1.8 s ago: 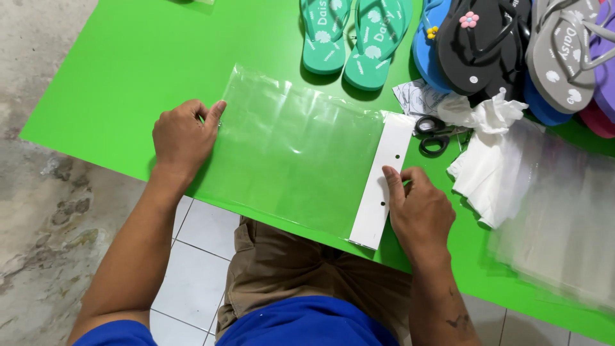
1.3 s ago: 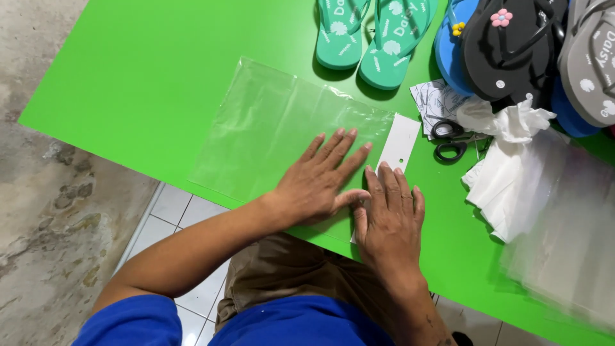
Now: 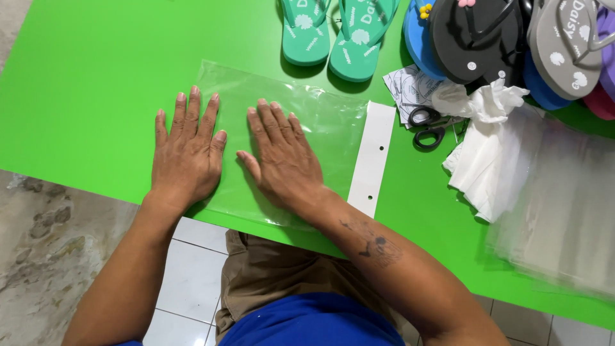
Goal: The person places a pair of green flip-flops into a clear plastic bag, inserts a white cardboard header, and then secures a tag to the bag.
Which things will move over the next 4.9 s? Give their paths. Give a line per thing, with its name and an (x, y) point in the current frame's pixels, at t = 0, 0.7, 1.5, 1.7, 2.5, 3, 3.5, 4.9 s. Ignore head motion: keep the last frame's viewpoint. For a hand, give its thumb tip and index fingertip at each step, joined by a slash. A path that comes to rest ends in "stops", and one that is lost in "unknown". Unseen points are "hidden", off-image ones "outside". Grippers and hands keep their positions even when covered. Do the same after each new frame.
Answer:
pair of green flip-flops: (336, 25) (336, 25) (336, 25) outside (406, 53) (476, 126) (463, 148) (438, 235)
left hand: (225, 133)/(216, 98) (217, 130)/(206, 95) (303, 32)/(274, 45) (310, 37)/(279, 37) (347, 118)/(332, 96) (380, 162)/(362, 138) (382, 174)/(364, 150) (360, 243)/(358, 217)
right hand: (237, 154)/(251, 113) (384, 187)/(401, 160) (372, 67)/(395, 58) (359, 56)/(382, 54) (356, 146)/(365, 145) (389, 188)/(391, 185) (385, 197)/(391, 196) (475, 166)/(463, 173)

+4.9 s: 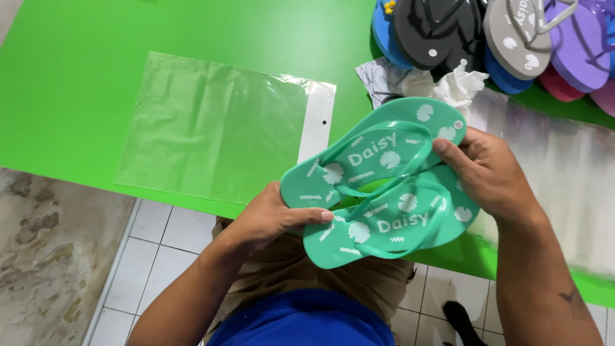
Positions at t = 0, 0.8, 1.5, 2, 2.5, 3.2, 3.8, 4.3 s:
clear plastic bag with white header: (226, 133) (226, 133) (229, 132) (227, 128) (225, 131) (220, 132) (231, 121) (237, 108)
pair of green flip-flops: (384, 185) (466, 217) (426, 176) (398, 154) (397, 150) (381, 155) (339, 162) (336, 153)
left hand: (331, 217)/(331, 196) (328, 156)/(305, 97) (318, 152)/(307, 116) (298, 144)/(301, 111) (298, 145)/(306, 103) (295, 142)/(294, 100) (301, 147)/(308, 109) (297, 161)/(301, 111)
right hand: (436, 141)/(427, 151) (521, 190)/(515, 189) (473, 155)/(467, 144) (452, 134)/(454, 132) (459, 135)/(478, 139) (445, 159)/(452, 134) (398, 152)/(393, 138) (388, 152)/(388, 138)

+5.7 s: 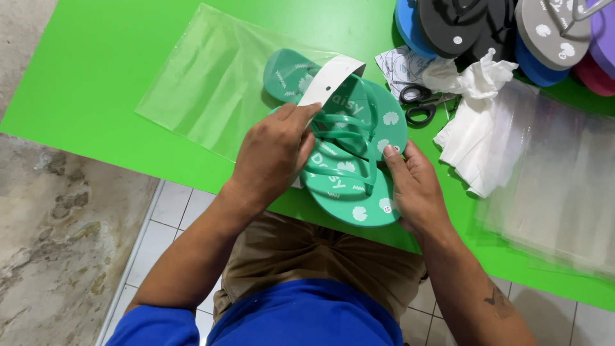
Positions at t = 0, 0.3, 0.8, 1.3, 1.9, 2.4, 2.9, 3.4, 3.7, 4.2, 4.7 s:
clear plastic bag with white header: (252, 96) (233, 97) (220, 121) (226, 130) (215, 114) (270, 75) (280, 68) (285, 61) (279, 56) (287, 56) (294, 67)
pair of green flip-flops: (336, 139) (317, 128) (312, 134) (312, 141) (312, 152) (321, 138) (316, 125) (314, 115) (311, 111) (313, 105) (318, 97)
left hand: (307, 128)/(318, 107) (294, 118)/(306, 95) (302, 132)/(318, 111) (305, 152)/(329, 117) (299, 111)/(303, 91) (284, 152)/(285, 122) (316, 155)/(301, 118) (320, 118)/(322, 108) (324, 126)/(325, 121) (324, 129)/(327, 114) (307, 147)/(310, 143)
right hand: (389, 145)/(377, 137) (386, 179)/(387, 149) (372, 181)/(369, 144) (381, 134)/(375, 133) (380, 157)/(371, 159) (385, 155)/(380, 167) (365, 143)/(354, 150) (335, 168)/(342, 140) (347, 142)/(341, 131) (339, 156)/(347, 130) (343, 145)/(349, 123)

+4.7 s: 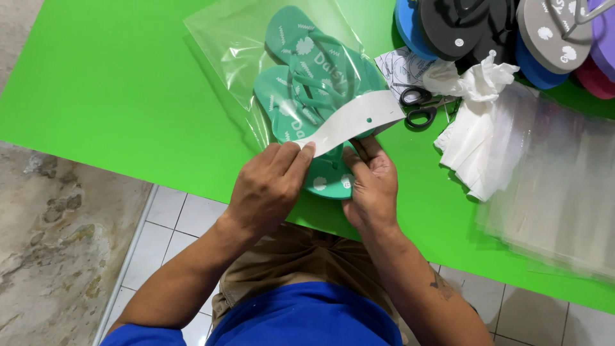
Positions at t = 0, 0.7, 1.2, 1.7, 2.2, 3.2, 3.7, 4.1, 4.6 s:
clear plastic bag with white header: (293, 72) (295, 86) (282, 93) (270, 88) (269, 97) (294, 104) (288, 101) stops
pair of green flip-flops: (317, 101) (306, 94) (292, 97) (277, 93) (261, 89) (274, 93) (275, 88) (271, 94) (272, 88)
left hand: (307, 154)/(310, 149) (312, 173)/(322, 164) (316, 178)/(327, 163) (320, 174)/(330, 159) (328, 180)/(337, 163) (258, 36)/(252, 13) (263, 49)/(262, 24) (263, 48)/(262, 22) (245, 32)/outside
right hand: (343, 150)/(349, 127) (331, 141)/(333, 128) (347, 152)/(346, 145) (328, 154)/(323, 142) (309, 151)/(314, 116) (330, 129)/(343, 121) (329, 116)/(337, 103) (309, 136)/(313, 132) (308, 143)/(314, 123)

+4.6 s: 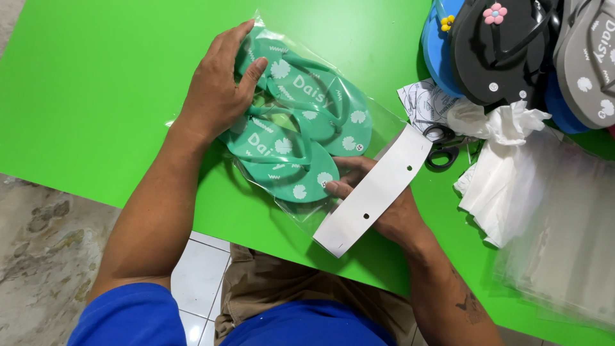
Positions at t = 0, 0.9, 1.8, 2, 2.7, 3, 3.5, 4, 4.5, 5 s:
clear plastic bag with white header: (303, 136) (302, 137) (303, 142) (297, 135) (290, 139) (297, 136) (306, 144) (296, 145) (273, 134) (273, 134)
pair of green flip-flops: (286, 117) (281, 120) (282, 123) (282, 123) (272, 128) (280, 121) (280, 128) (268, 128) (254, 124) (254, 124)
left hand: (263, 61)/(250, 22) (267, 75)/(261, 31) (234, 41)/(217, 34) (202, 61)/(180, 101) (191, 58)/(188, 93) (242, 21)/(228, 47) (261, 36)/(250, 10) (270, 73)/(263, 41) (292, 67)/(277, 31) (427, 98)/(416, 98)
right hand: (328, 189)/(333, 163) (325, 181)/(356, 143) (381, 195)/(374, 164) (365, 255)/(369, 235) (407, 183)/(391, 201) (421, 132)/(417, 165) (410, 131)/(407, 163) (384, 158)/(397, 158) (388, 231)/(387, 229) (398, 247)/(397, 246)

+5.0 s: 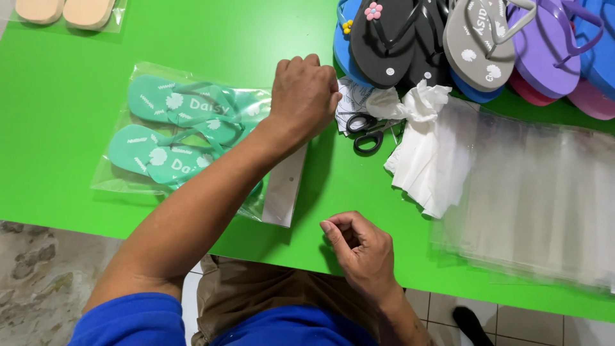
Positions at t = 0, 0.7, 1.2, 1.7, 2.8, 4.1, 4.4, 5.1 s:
small square printed paper tag: hidden hidden hidden (355, 106) (333, 176) (227, 156) (225, 152) (229, 147)
left hand: (340, 93)/(332, 94) (364, 103)/(336, 89) (341, 91)/(332, 97) (347, 108)/(339, 111) (310, 206)/(291, 205) (278, 211)/(283, 213) (276, 210)/(280, 213) (285, 173)/(278, 157)
right hand: (324, 226)/(328, 228) (324, 226)/(328, 229) (325, 226)/(326, 228) (326, 223)/(329, 226) (356, 184)/(353, 194) (258, 156)/(269, 163) (255, 155)/(266, 160) (295, 144)/(305, 147)

